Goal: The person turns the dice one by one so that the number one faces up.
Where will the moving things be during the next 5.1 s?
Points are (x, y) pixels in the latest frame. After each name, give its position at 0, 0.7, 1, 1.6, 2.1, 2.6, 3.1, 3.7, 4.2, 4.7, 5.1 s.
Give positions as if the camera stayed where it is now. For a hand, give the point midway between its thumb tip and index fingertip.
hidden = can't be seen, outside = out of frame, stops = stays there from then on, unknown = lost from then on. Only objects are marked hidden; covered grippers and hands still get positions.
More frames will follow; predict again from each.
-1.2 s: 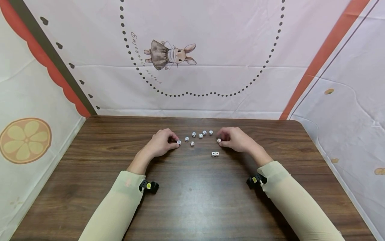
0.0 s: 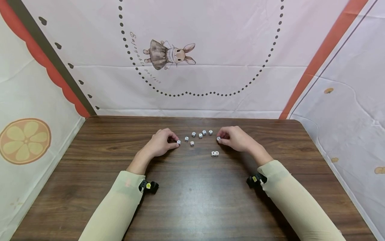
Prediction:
small white die: (218, 139) (219, 139) (219, 140) (219, 140) (219, 138) (219, 138) (219, 139) (219, 139) (220, 140) (221, 142) (222, 147)
right hand: (216, 140) (217, 140) (218, 140) (217, 141) (218, 139) (217, 139) (217, 140) (218, 141) (219, 141) (220, 144) (222, 150)

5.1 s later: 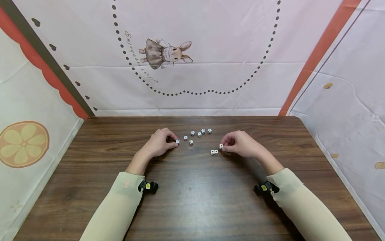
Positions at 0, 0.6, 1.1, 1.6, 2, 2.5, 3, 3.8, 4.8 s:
right hand: (221, 148) (220, 153) (219, 154) (219, 152) (218, 138) (210, 131) (206, 132) (212, 133) (211, 135)

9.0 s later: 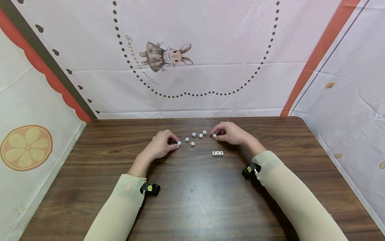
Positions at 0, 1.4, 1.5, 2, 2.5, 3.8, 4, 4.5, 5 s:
small white die: (214, 136) (215, 135) (215, 135) (215, 135) (214, 135) (217, 135) (218, 137) (222, 143) (225, 149)
right hand: (212, 137) (213, 135) (213, 136) (214, 136) (214, 136) (215, 137) (216, 138) (221, 144) (225, 151)

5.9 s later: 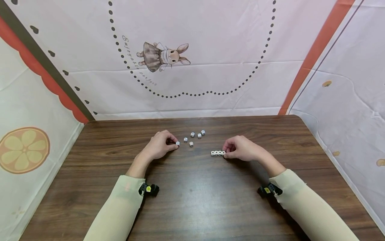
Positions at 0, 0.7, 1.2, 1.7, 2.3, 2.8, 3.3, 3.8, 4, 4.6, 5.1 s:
small white die: (203, 133) (203, 133) (203, 133) (203, 133) (203, 132) (205, 133) (210, 134) stops
right hand: (223, 156) (222, 155) (217, 142) (207, 132) (199, 133) (203, 134) (208, 135) stops

